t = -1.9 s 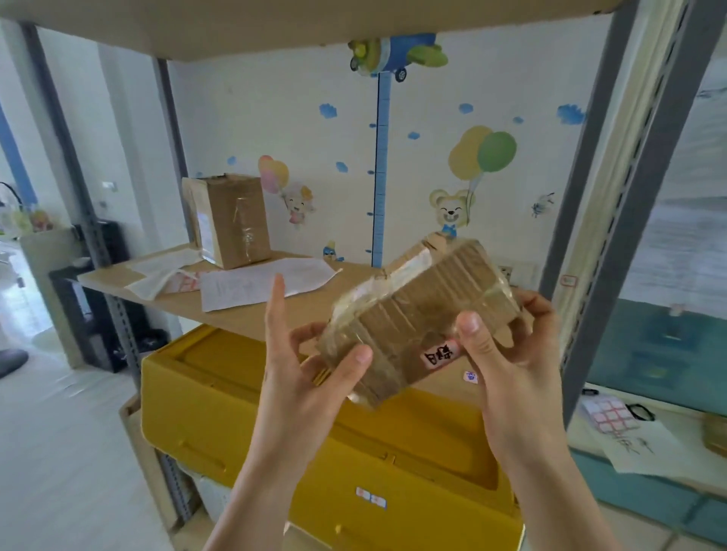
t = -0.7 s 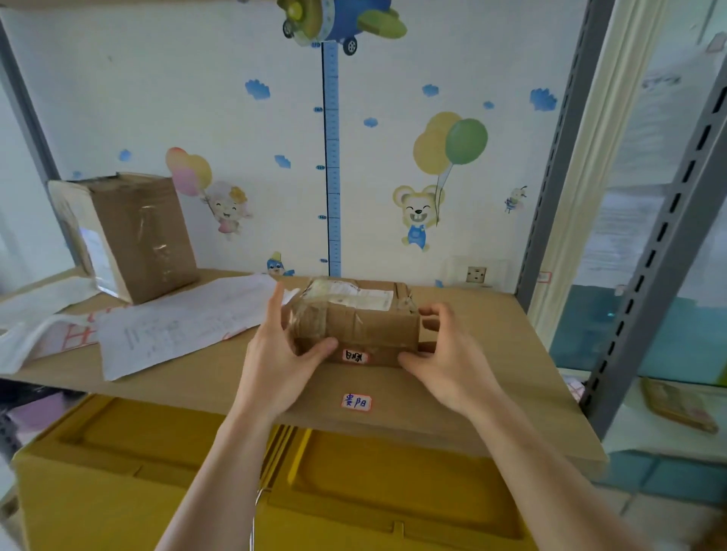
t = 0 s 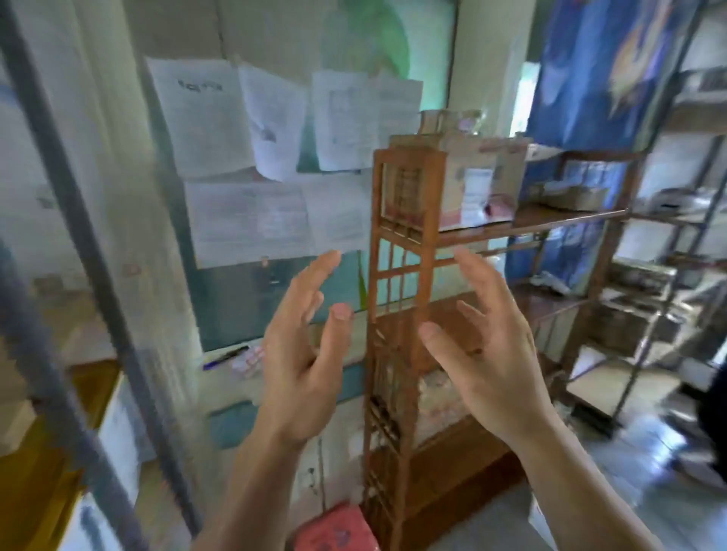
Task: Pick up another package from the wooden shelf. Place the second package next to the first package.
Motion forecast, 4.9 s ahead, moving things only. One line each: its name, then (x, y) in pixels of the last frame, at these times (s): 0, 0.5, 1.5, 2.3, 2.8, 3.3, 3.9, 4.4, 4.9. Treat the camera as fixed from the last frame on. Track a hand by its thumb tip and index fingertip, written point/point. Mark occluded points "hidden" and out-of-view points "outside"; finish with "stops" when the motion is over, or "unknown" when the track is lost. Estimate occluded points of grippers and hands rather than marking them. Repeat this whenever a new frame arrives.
flat cardboard package with red-printed tape: (570, 195) (570, 195) (573, 190) (549, 218) (351, 283) outside outside outside outside
left hand: (342, 302)/(339, 260) (642, 252)/(635, 223) (596, 190)/(580, 182) (564, 252)/(551, 234) (411, 342)/(382, 323) (22, 487)/outside unknown
right hand: (422, 320)/(452, 249) (689, 270)/(719, 231) (587, 196)/(601, 182) (587, 248)/(591, 229) (422, 323)/(413, 289) (94, 413)/(83, 342) outside outside outside

